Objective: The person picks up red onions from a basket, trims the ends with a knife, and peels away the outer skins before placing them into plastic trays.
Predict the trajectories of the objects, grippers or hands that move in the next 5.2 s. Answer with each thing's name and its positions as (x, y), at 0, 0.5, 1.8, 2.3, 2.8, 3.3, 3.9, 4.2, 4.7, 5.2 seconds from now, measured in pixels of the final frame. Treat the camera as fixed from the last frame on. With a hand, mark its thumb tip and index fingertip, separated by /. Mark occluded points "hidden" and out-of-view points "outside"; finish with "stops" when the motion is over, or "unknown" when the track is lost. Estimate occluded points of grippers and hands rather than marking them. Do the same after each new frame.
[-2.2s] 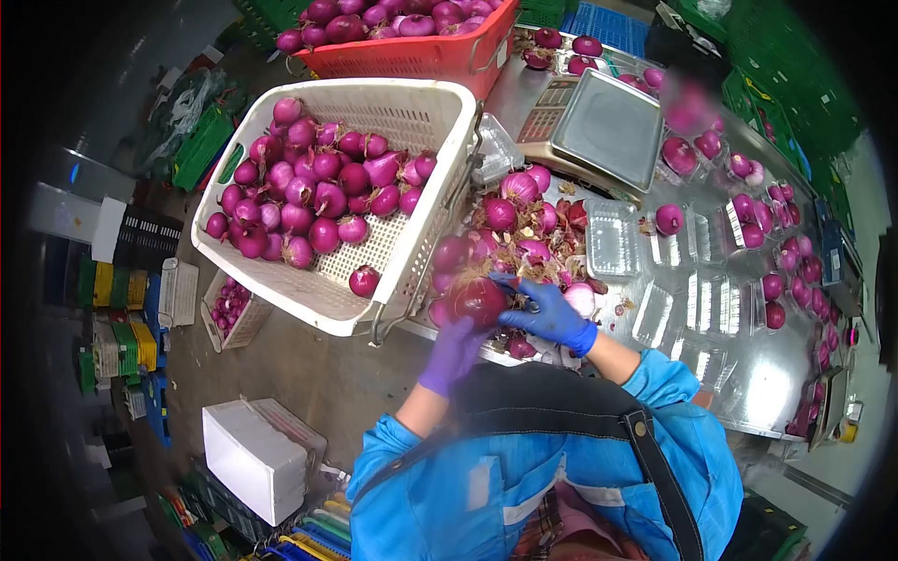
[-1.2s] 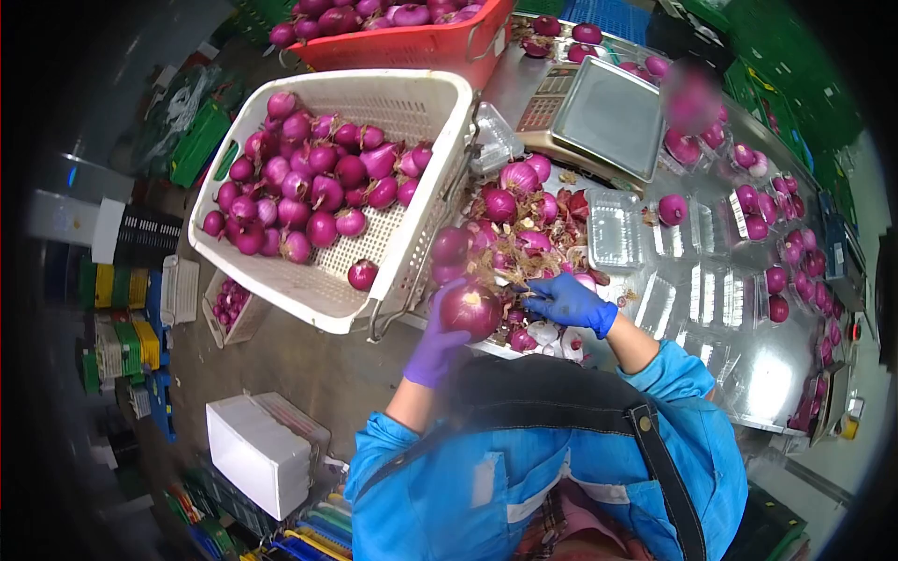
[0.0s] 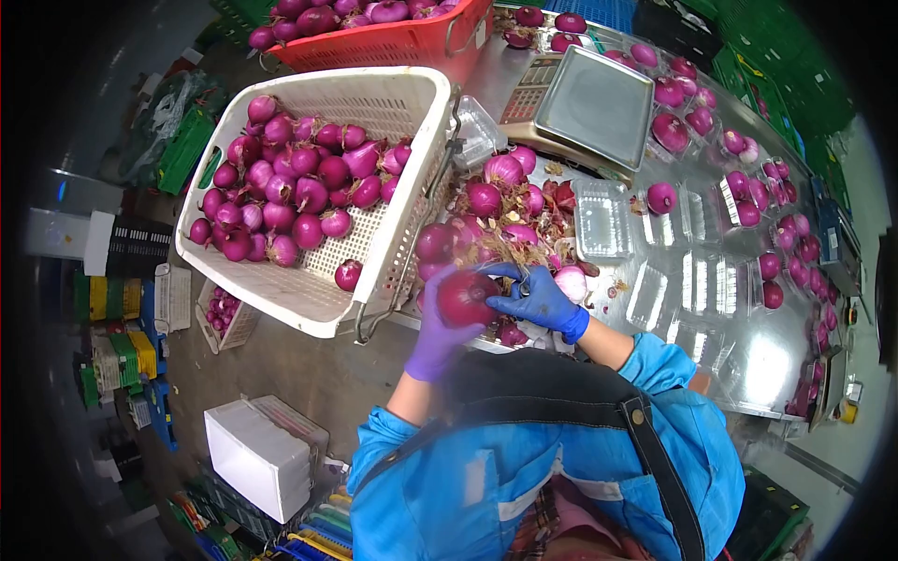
large red onion: (467, 299) (470, 308) (445, 296) (440, 306) (452, 298) (450, 295) (444, 291) (470, 293) (483, 309) (467, 295)
small knife: (521, 273) (518, 291) (500, 296) (500, 292) (501, 288) (508, 304) (523, 298) (506, 278) (500, 283) (513, 251)
left hand: (487, 327)/(457, 265) (490, 337)/(461, 277) (476, 313)/(422, 275) (471, 314)/(420, 288) (453, 316)/(450, 275) (448, 310)/(440, 270) (444, 310)/(436, 267) (491, 322)/(460, 263) (501, 336)/(472, 286) (448, 309)/(465, 267)
right hand: (487, 304)/(479, 271) (494, 311)/(486, 291) (501, 314)/(501, 278) (523, 278)/(522, 276) (503, 305)/(497, 275) (518, 325)/(498, 292) (529, 315)/(512, 291) (492, 315)/(489, 263) (498, 325)/(489, 274) (510, 287)/(502, 242)

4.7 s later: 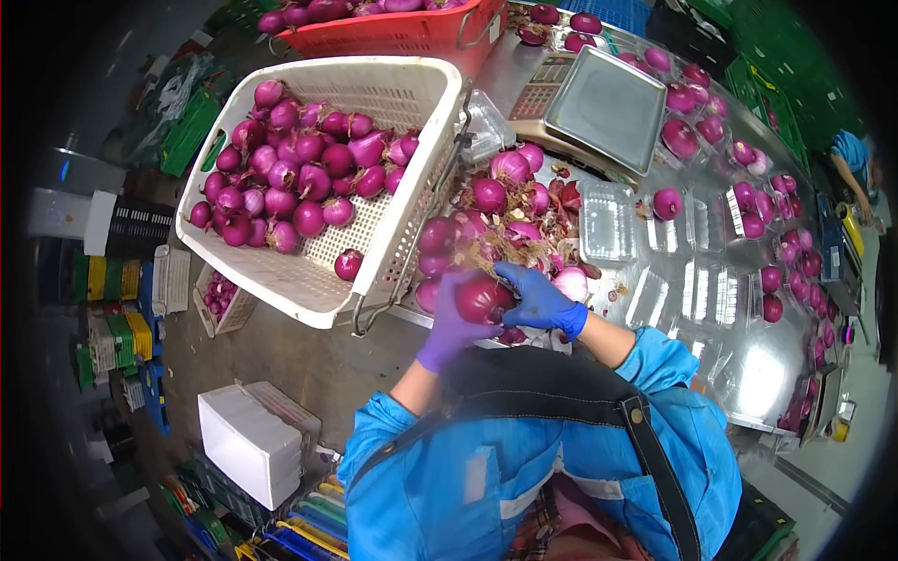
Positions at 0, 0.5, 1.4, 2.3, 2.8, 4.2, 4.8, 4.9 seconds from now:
large red onion: (483, 302) (468, 286) (503, 344) (467, 285) (462, 283) (478, 281) (483, 288) (487, 294)
small knife: (501, 276) (517, 244) (508, 293) (523, 280) (536, 278) (508, 253) (501, 271) (501, 278)
left hand: (500, 330)/(473, 277) (448, 300)/(467, 258) (501, 361)/(517, 314) (462, 280)/(471, 255) (454, 286)/(462, 255) (485, 305)/(472, 249) (498, 317)/(466, 257) (500, 324)/(466, 267)
right hand: (497, 319)/(490, 267) (511, 281)/(505, 235) (525, 314)/(508, 293) (533, 311)/(510, 260) (545, 304)/(525, 265) (495, 307)/(480, 261) (502, 309)/(483, 254) (509, 309)/(483, 266)

